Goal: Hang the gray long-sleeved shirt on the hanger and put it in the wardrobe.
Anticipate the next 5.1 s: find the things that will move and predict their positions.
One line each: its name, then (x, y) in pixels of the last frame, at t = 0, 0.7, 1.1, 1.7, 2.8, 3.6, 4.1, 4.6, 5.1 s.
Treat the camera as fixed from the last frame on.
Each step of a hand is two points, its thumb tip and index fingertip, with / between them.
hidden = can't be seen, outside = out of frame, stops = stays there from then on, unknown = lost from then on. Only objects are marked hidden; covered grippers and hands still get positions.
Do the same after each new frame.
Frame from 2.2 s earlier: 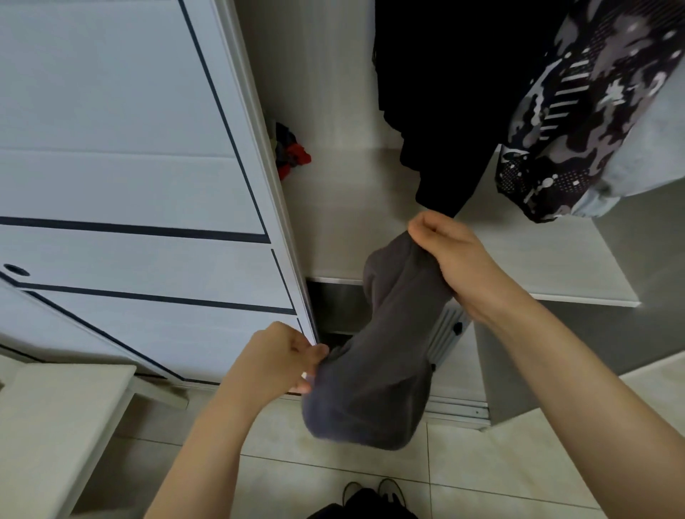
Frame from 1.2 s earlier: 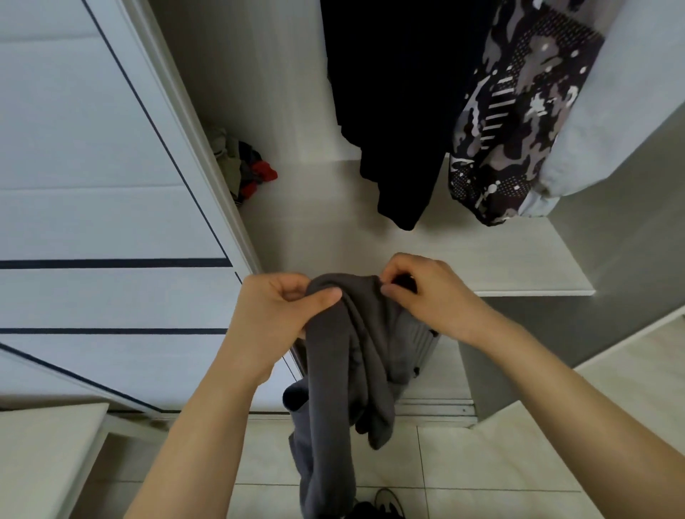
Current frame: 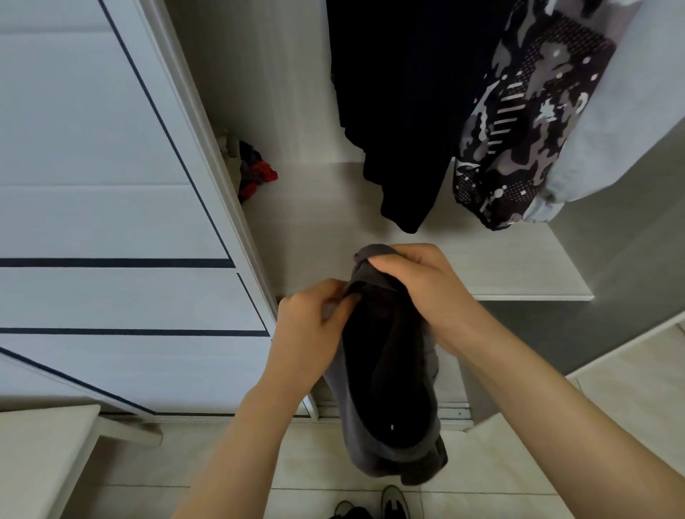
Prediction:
gray long-sleeved shirt: (385, 369) (369, 329) (379, 321) (443, 349) (394, 219) outside outside outside outside
left hand: (352, 294)/(357, 300) (316, 201)/(304, 243) (309, 277)/(303, 282) (326, 313)/(328, 337) (323, 21)/(319, 70) unknown
right hand: (365, 254)/(363, 278) (417, 256)/(421, 236) (417, 217)/(418, 226) (440, 223)/(448, 221) (409, 153)/(428, 155) unknown

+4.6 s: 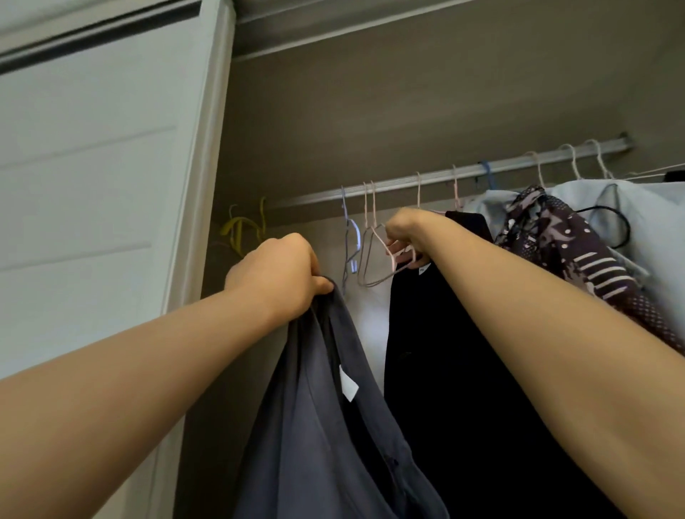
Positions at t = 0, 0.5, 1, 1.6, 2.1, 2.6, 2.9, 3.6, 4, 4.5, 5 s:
gray long-sleeved shirt: (326, 428) (330, 415) (322, 459) outside hidden hidden hidden hidden hidden hidden hidden
pink wire hanger: (385, 248) (416, 223) (455, 295) (530, 322) outside hidden hidden hidden hidden hidden hidden
left hand: (333, 279)/(319, 291) (332, 280)/(319, 291) (330, 287)/(317, 299) (358, 296)/(342, 320) (224, 485)/outside unknown
right hand: (394, 235)/(387, 249) (399, 233)/(403, 230) (440, 243)/(434, 257) (500, 212)/(488, 222) (655, 430)/(595, 480) unknown

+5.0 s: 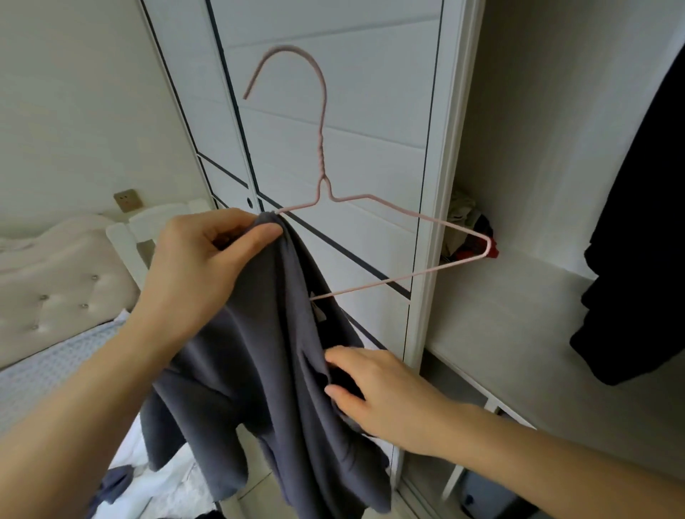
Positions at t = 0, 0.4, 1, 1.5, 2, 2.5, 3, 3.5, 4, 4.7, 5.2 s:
gray long-sleeved shirt: (273, 369) (272, 377) (308, 394) (362, 381) (368, 383) (358, 370) (420, 352) (569, 366) outside outside (673, 169)
pink wire hanger: (330, 230) (289, 246) (318, 261) (385, 232) (367, 231) (375, 212) (450, 209) (626, 205) outside outside hidden
left hand: (274, 223)/(276, 240) (232, 237)/(234, 252) (275, 261)/(266, 276) (244, 265)/(227, 288) (269, 250)/(265, 277) (273, 229)/(272, 242) (342, 209)/(346, 223) (487, 193)/(491, 206) (670, 101)/(652, 114) unknown
right hand: (324, 384)/(318, 372) (405, 364)/(411, 368) (428, 284)/(419, 291) (452, 236)/(442, 241) (462, 246)/(446, 243) (468, 248)/(456, 256) (536, 249)/(498, 256) (641, 183)/(621, 233) outside outside outside

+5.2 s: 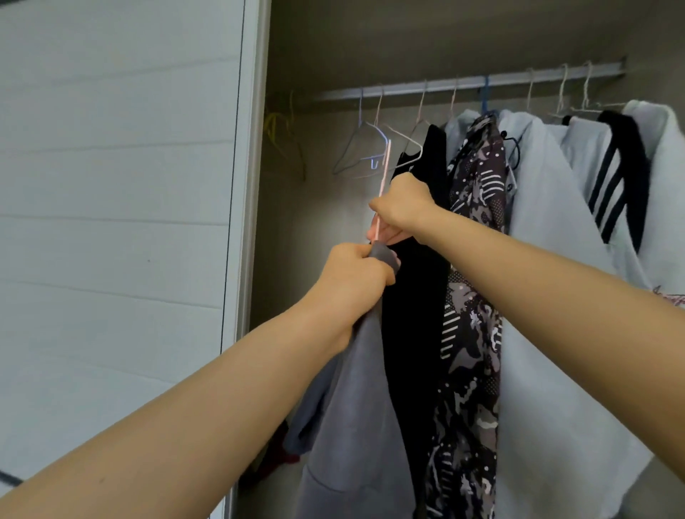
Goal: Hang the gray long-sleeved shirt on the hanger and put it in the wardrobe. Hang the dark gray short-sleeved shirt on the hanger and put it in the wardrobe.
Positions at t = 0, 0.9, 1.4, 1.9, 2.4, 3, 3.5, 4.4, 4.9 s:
gray long-sleeved shirt: (353, 412) (406, 327) (409, 304) (363, 285) (361, 271) (369, 244) (375, 249) (375, 289) (366, 297)
pink wire hanger: (379, 219) (428, 206) (425, 178) (396, 177) (396, 147) (399, 126) (398, 136) (402, 143) hidden
left hand: (387, 280)/(396, 278) (422, 247)/(437, 233) (422, 212)/(430, 200) (379, 190)/(391, 184) (379, 169)/(393, 162) (393, 149)/(395, 141) (398, 159)/(394, 150) (358, 250)/(371, 204) (234, 396)/(236, 357)
right hand: (375, 202)/(379, 214) (442, 187)/(444, 176) (443, 185)/(449, 178) (437, 176)/(444, 172) (430, 173)/(431, 167) (429, 177)/(429, 154) (429, 185)/(435, 171) (396, 234)/(398, 192) (284, 389)/(277, 341)

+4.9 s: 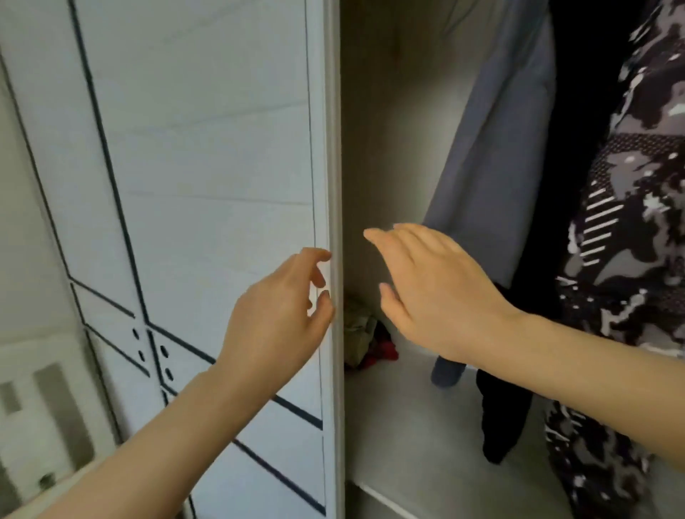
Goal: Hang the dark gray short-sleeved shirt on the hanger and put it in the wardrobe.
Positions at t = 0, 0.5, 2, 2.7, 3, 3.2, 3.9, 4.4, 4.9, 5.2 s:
left hand: (333, 288)/(332, 248) outside/(57, 518) outside outside outside outside outside outside outside outside
right hand: (386, 285)/(376, 234) (137, 496)/(138, 451) outside outside outside outside outside outside (167, 452)/(161, 462) (186, 444)/(179, 451)

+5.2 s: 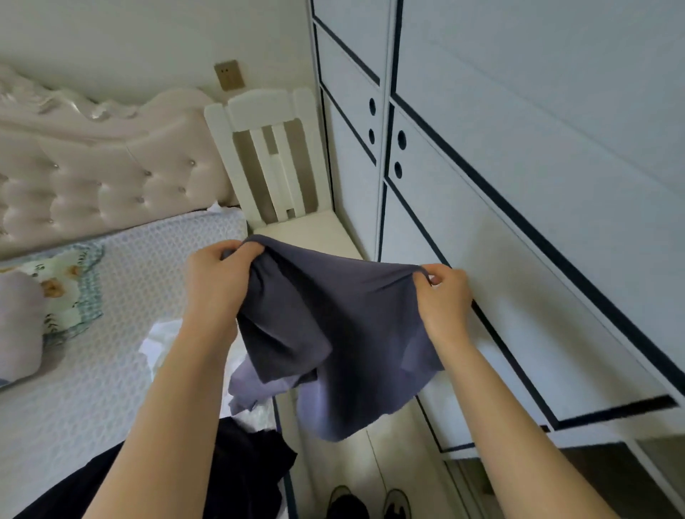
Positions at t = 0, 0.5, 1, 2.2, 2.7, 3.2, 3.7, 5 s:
dark gray short-sleeved shirt: (337, 332) (336, 313) (330, 321) (303, 346) (347, 370) outside hidden outside
left hand: (257, 243)/(258, 260) (305, 200)/(304, 216) (261, 204)/(262, 222) (244, 249)/(251, 246) (337, 367)/(339, 318) (404, 480)/(415, 467) outside outside
right hand: (420, 271)/(412, 274) (365, 357)/(365, 347) (390, 317)/(400, 323) (393, 298)/(392, 314) (403, 274)/(399, 277) (611, 441)/(611, 458) outside outside

